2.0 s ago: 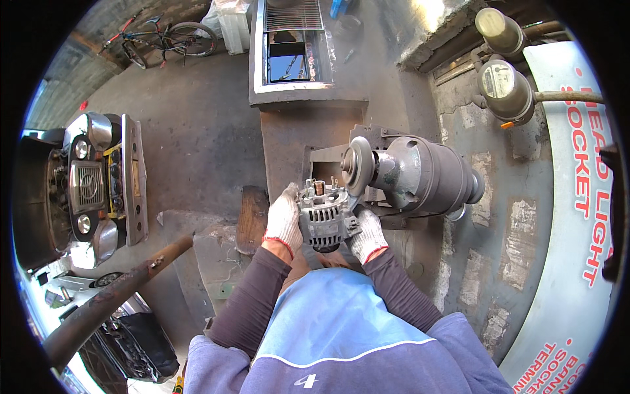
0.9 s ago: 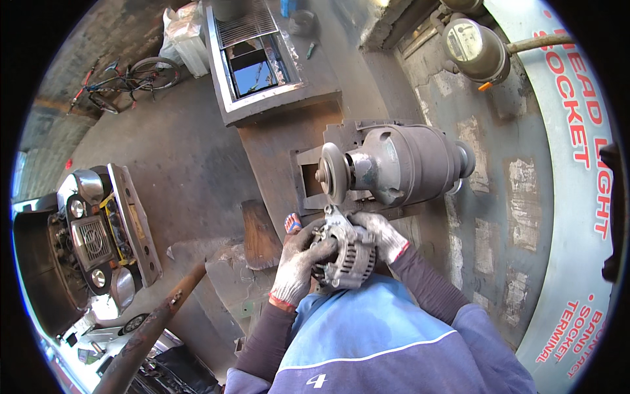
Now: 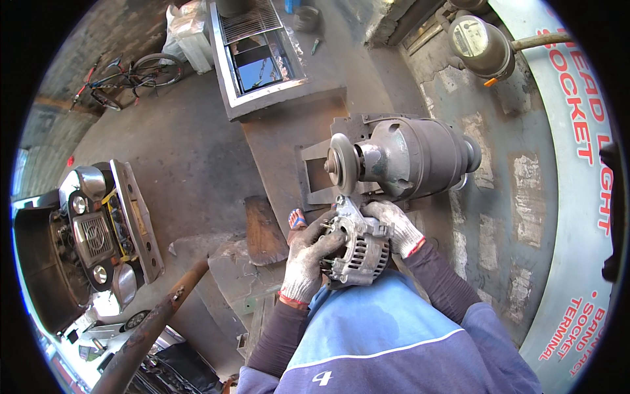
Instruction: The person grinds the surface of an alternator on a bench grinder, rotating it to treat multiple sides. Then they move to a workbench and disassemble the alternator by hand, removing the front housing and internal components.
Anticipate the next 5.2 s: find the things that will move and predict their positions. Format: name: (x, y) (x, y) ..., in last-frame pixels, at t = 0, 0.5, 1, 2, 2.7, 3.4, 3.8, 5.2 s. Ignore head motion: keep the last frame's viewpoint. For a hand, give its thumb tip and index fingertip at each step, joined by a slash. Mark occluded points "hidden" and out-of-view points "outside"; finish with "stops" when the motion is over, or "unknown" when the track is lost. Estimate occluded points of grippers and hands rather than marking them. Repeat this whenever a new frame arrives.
silver alternator: (354, 249) (344, 264) (338, 238) (341, 230) (342, 246) (346, 225) (343, 244) (359, 256)
left hand: (334, 235)/(340, 215) (309, 237)/(328, 231) (301, 211)/(314, 204) (306, 206)/(320, 208) (305, 230)/(325, 217) (316, 195)/(332, 196) (305, 217)/(315, 209) (336, 265)/(327, 225)
right hand: (359, 223)/(361, 220) (362, 229)/(352, 222) (363, 215)/(346, 220) (365, 212)/(360, 197) (372, 252)/(378, 229) (354, 209)/(348, 206) (351, 236)/(352, 220) (378, 221)/(365, 218)

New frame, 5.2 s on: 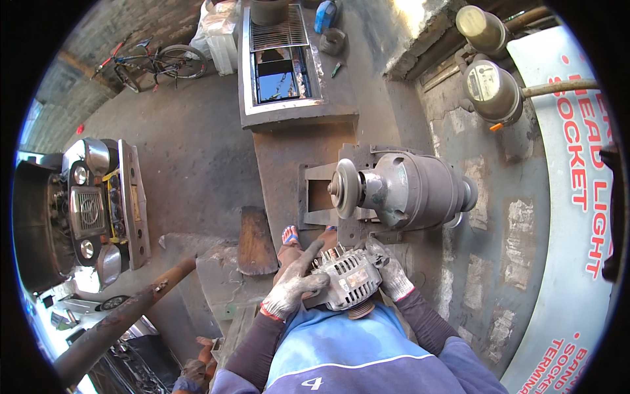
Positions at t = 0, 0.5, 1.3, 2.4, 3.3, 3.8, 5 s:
silver alternator: (348, 278) (333, 262) (323, 235) (342, 240) (324, 237) (324, 246) (330, 243)
left hand: (325, 282)/(321, 243) (327, 258)/(294, 237) (298, 211)/(298, 216) (315, 223)/(314, 221) (299, 223)/(297, 221) (298, 223)/(310, 229) (309, 232)/(330, 239)
right hand: (370, 248)/(358, 243) (352, 241)/(333, 241) (351, 232)/(342, 229) (377, 230)/(351, 230) (348, 256)/(342, 225) (344, 256)/(354, 242) (344, 231)/(353, 232)

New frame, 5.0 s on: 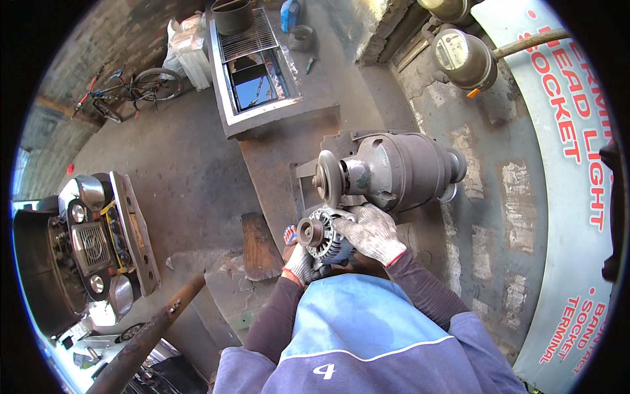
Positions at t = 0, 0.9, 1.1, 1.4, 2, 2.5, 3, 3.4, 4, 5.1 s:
silver alternator: (327, 235) (325, 231) (331, 243) (339, 248) (338, 250) (344, 265) (333, 253) (331, 245) (327, 236) (343, 246)
left hand: (306, 228)/(328, 232) (307, 225)/(317, 235) (306, 229)/(314, 233) (315, 238)/(317, 226) (309, 237)/(323, 226) (328, 246)/(330, 223) (326, 262)/(315, 235) (332, 259)/(320, 238) (327, 240)/(316, 227) (350, 242)/(325, 229)
right hand: (337, 222)/(346, 221) (341, 226)/(342, 214) (348, 249)/(356, 219) (352, 271)/(347, 232) (343, 278)/(354, 238) (360, 270)/(362, 233) (349, 265)/(341, 221) (342, 248)/(340, 212) (341, 228)/(333, 203) (363, 238)/(350, 229)

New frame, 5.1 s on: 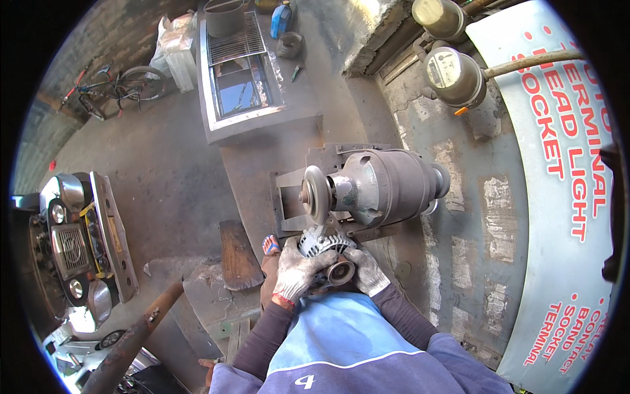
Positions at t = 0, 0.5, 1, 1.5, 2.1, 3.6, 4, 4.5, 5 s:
silver alternator: (327, 259) (311, 260) (313, 248) (314, 254) (309, 262) (320, 248) (324, 248) (306, 248) (295, 249)
left hand: (334, 256)/(308, 243) (322, 261)/(293, 243) (327, 244)/(304, 243) (329, 256)/(296, 236) (283, 257)/(275, 245) (296, 226)/(304, 220) (293, 221)/(300, 220) (274, 224)/(283, 224) (261, 233)/(277, 229)
right hand: (347, 251)/(333, 242) (332, 237)/(317, 236) (337, 227)/(316, 230) (336, 230)/(312, 236) (329, 240)/(309, 241) (319, 256)/(331, 231) (325, 263)/(334, 230) (313, 262)/(312, 232) (297, 263)/(299, 229)

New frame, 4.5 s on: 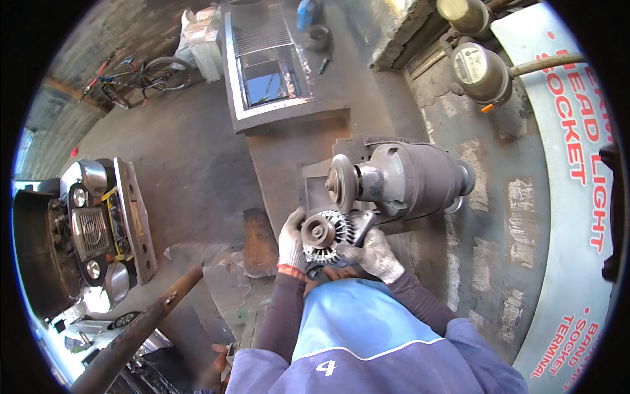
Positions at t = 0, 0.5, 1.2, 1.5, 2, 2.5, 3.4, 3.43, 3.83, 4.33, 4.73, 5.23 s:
silver alternator: (330, 237) (318, 238) (316, 236) (316, 232) (317, 241) (323, 251) (325, 277) (328, 275) (340, 267) (333, 267) (331, 251) (320, 241)
left hand: (298, 212)/(308, 213) (285, 220)/(302, 217) (285, 223)/(297, 215) (288, 215)/(299, 208) (284, 232)/(296, 223) (290, 242)/(302, 236) (301, 245)/(317, 242) (303, 245)/(319, 242) (310, 238)/(321, 237) (301, 241)/(319, 233) (307, 205)/(321, 211) (301, 199)/(314, 205)
right hand: (335, 251)/(337, 222) (319, 252)/(323, 218) (318, 242)/(316, 222) (322, 238)/(321, 214) (321, 251)/(319, 222) (330, 263)/(325, 226) (353, 264)/(347, 243) (353, 261)/(344, 239) (360, 240)/(340, 242) (355, 259)/(342, 232) (352, 258)/(345, 224) (334, 235)/(336, 219)

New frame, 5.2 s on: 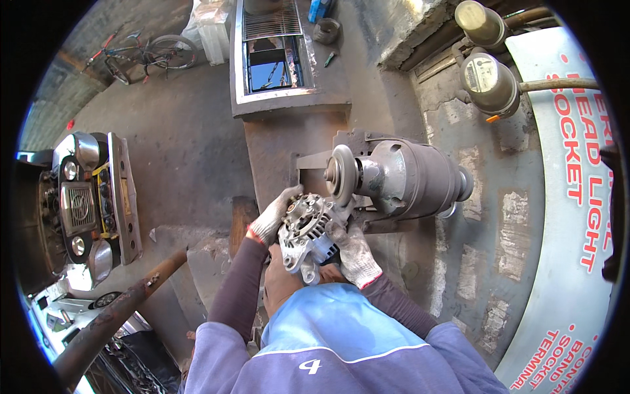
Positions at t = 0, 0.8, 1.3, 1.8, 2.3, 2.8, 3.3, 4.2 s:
silver alternator: (311, 232) (312, 238) (335, 245) (338, 246) (334, 245) (331, 238) (330, 236) (319, 265)
left hand: (296, 187)/(308, 195) (293, 197)/(307, 205) (307, 211)/(321, 224) (315, 210)/(320, 221) (315, 209)/(327, 216) (307, 212)/(321, 213) (305, 215)/(320, 215) (293, 231)/(305, 223)
right hand: (328, 227)/(330, 212) (332, 226)/(329, 210) (365, 222)/(337, 223) (369, 223)/(345, 220) (361, 220)/(348, 219) (363, 211)/(346, 213) (358, 211)/(342, 211) (360, 263)/(347, 247)

